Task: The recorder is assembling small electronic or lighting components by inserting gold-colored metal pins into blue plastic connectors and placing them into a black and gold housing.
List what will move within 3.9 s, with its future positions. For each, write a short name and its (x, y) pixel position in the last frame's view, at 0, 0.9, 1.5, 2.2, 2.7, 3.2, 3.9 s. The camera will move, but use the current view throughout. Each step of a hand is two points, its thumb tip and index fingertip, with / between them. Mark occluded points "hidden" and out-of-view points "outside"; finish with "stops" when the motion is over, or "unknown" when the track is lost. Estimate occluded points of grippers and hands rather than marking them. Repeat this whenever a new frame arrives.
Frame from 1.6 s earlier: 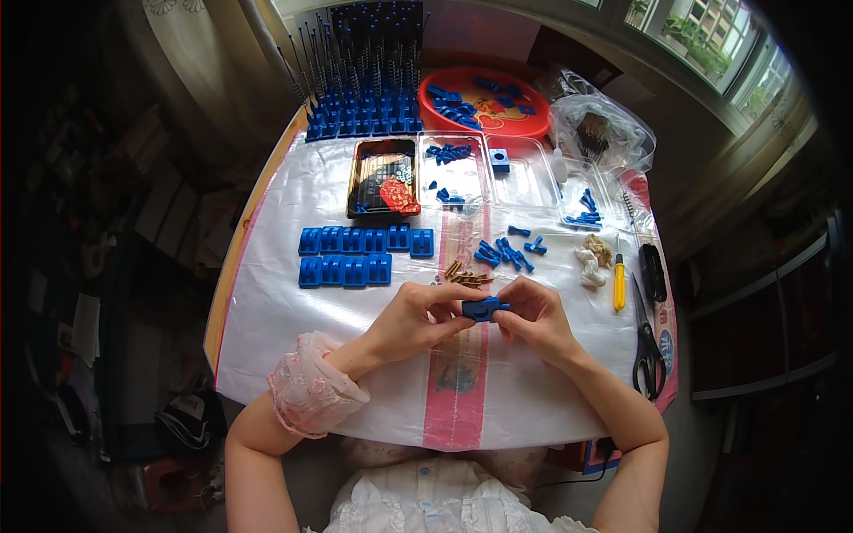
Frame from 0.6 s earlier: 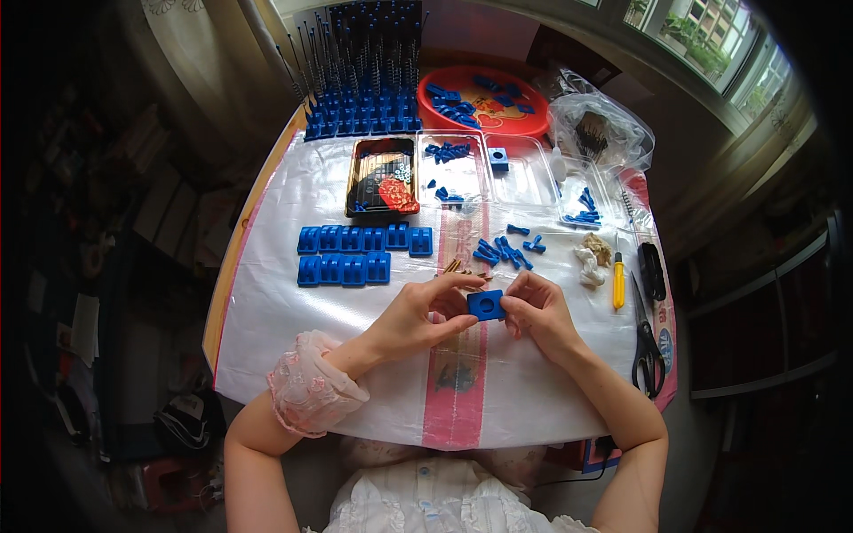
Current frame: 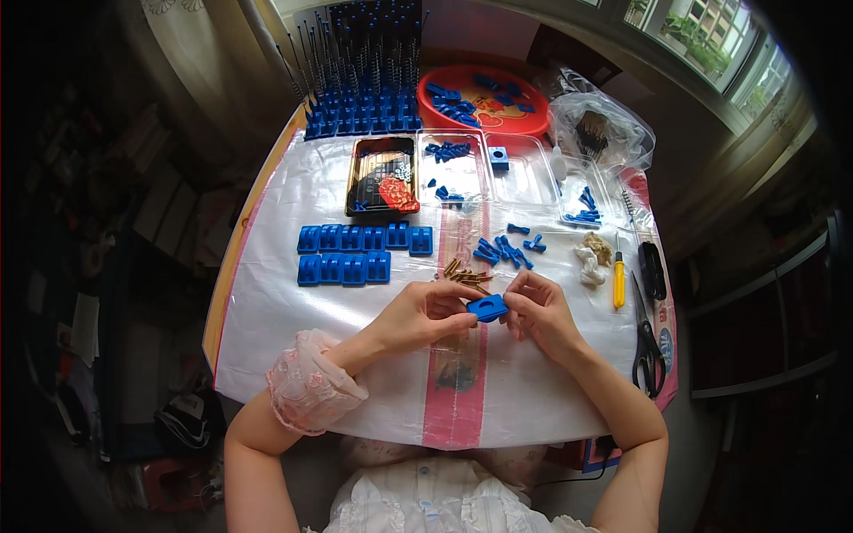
right hand: (507, 293)/(508, 298) (493, 320)/(492, 306) (486, 330)/(483, 307) (488, 325)/(491, 307) stops

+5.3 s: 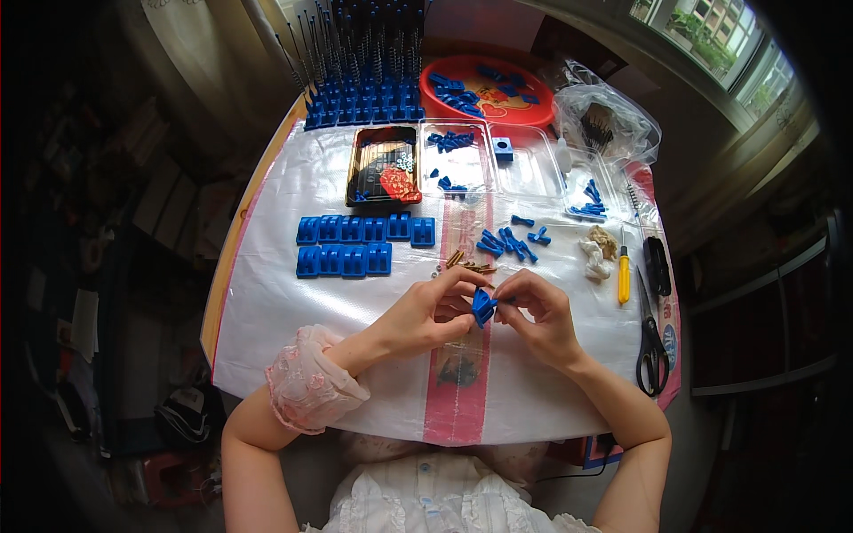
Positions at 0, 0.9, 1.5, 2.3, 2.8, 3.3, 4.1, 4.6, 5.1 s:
blue slotted plastic block: (482, 308) (484, 315) (480, 318) (475, 318) (473, 323) (474, 316) (474, 309) (472, 302) (470, 297)
left hand: (469, 325)/(487, 284) (477, 332)/(489, 296) (474, 338)/(490, 303) (475, 335)/(490, 302) (474, 340)/(490, 312) (476, 333)/(492, 307) (481, 324)/(489, 298) (475, 313)/(486, 287) (472, 305)/(484, 284)

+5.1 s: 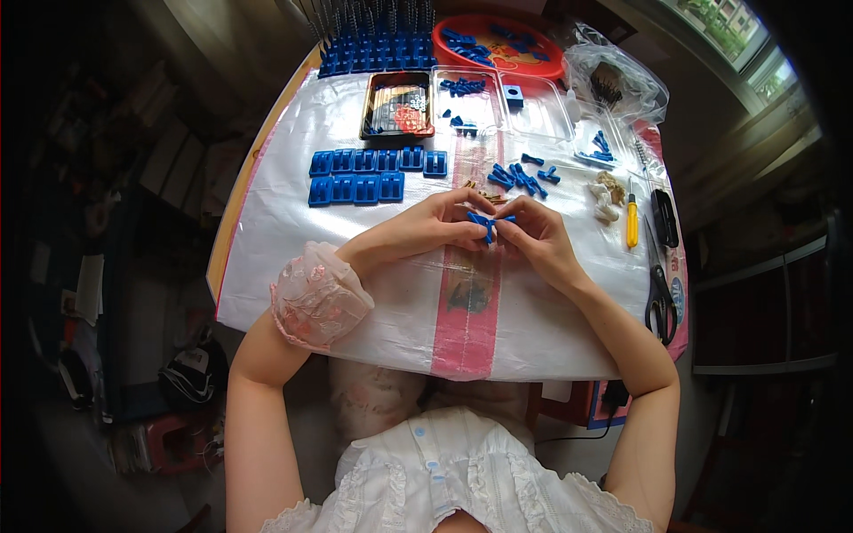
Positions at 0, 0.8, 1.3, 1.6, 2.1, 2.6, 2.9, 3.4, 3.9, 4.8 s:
blue plastic connector peg: (505, 220) (506, 219) (501, 224) (499, 229) (495, 231) (492, 234) (498, 236) (493, 238) (496, 238) (504, 234)
left hand: (484, 232)/(495, 214) (485, 232)/(498, 216) (478, 234)/(491, 219) (479, 241)/(491, 224) stops
right hand: (500, 225)/(495, 220) (499, 225)/(496, 221) (495, 232)/(490, 225) (492, 237)/(486, 228) (492, 237)/(486, 229) (491, 240)/(482, 228) (492, 242)/(488, 225) stops

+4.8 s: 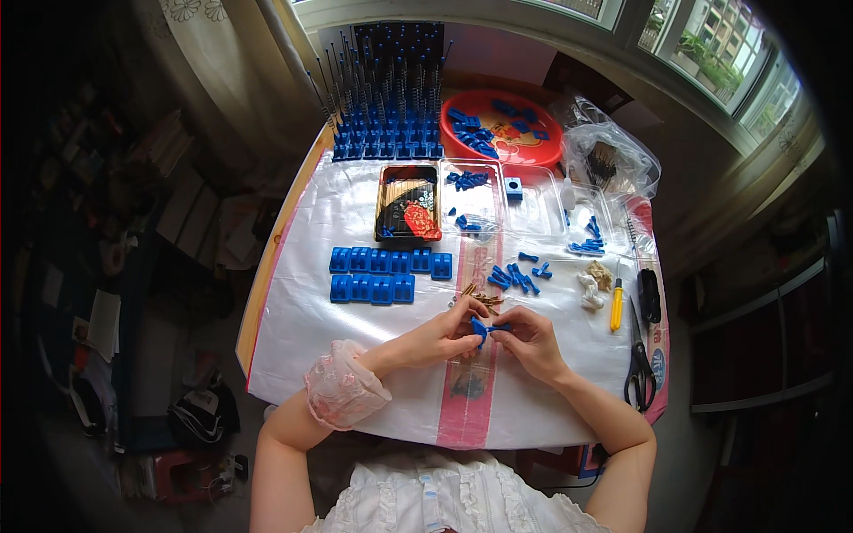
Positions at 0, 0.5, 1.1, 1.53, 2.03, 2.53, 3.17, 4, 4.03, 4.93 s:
blue slotted plastic block: (478, 330) (479, 333) (478, 333) (480, 330) (486, 325) (484, 329) (484, 330) (478, 319) (473, 314) (482, 322)
left hand: (481, 341)/(487, 318) (484, 343)/(492, 326) (484, 342)/(490, 324) (484, 341)/(489, 316) (484, 330)/(488, 317) (481, 330)/(488, 318) (480, 332)/(491, 320) (479, 324)/(485, 310) stops

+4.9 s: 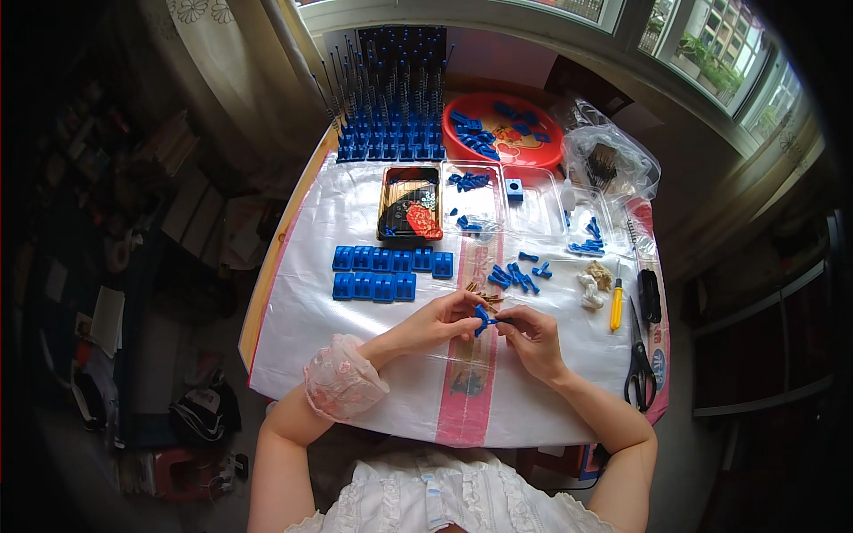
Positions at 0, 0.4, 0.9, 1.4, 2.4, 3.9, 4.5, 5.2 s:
blue slotted plastic block: (482, 320) (485, 324) (485, 324) (481, 322) (485, 321) (473, 345) stops
blue plastic connector peg: (500, 321) (502, 324) (502, 324) (498, 319) (501, 317) (503, 333) (513, 338) (513, 338)
left hand: (480, 322)/(488, 308) (481, 330)/(490, 313) (481, 330)/(490, 312) (480, 327)/(485, 311) (486, 331)/(492, 310) (464, 362)/(459, 334) (465, 366)/(451, 340) (361, 437)/(350, 421)
right hand: (499, 327)/(495, 315) (497, 330)/(493, 317) (495, 332)/(491, 319) (499, 325)/(497, 314) (506, 321)/(506, 314) (503, 323)/(500, 314) (508, 321)/(506, 313) (628, 282)/(638, 275)

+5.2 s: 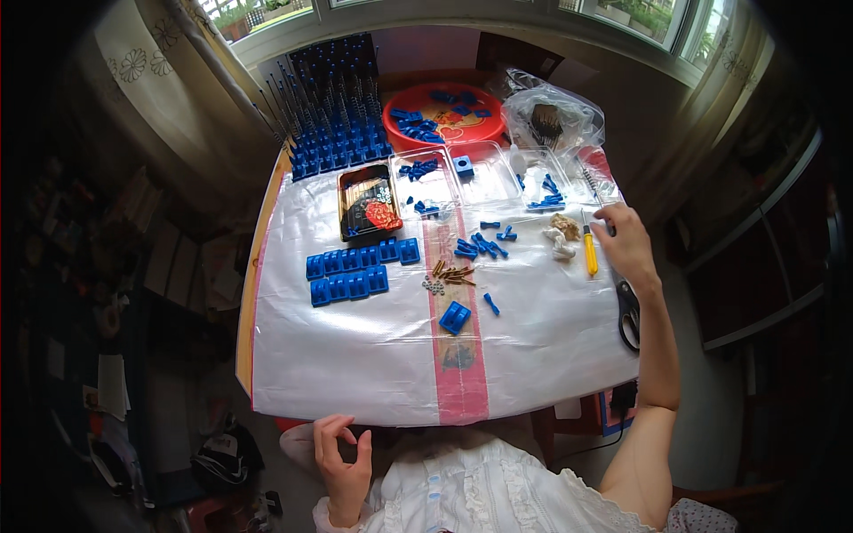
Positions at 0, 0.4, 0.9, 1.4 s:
black rectangular device: (610, 228) (618, 229) (439, 179) (267, 282)
left hand: (368, 433)/(353, 418) (386, 443)/(374, 428) (379, 448)/(371, 435) (376, 454)/(369, 444)
right hand: (595, 226)/(604, 217) (615, 241)/(633, 222) (476, 187)/(447, 143) (288, 269)/(261, 266)

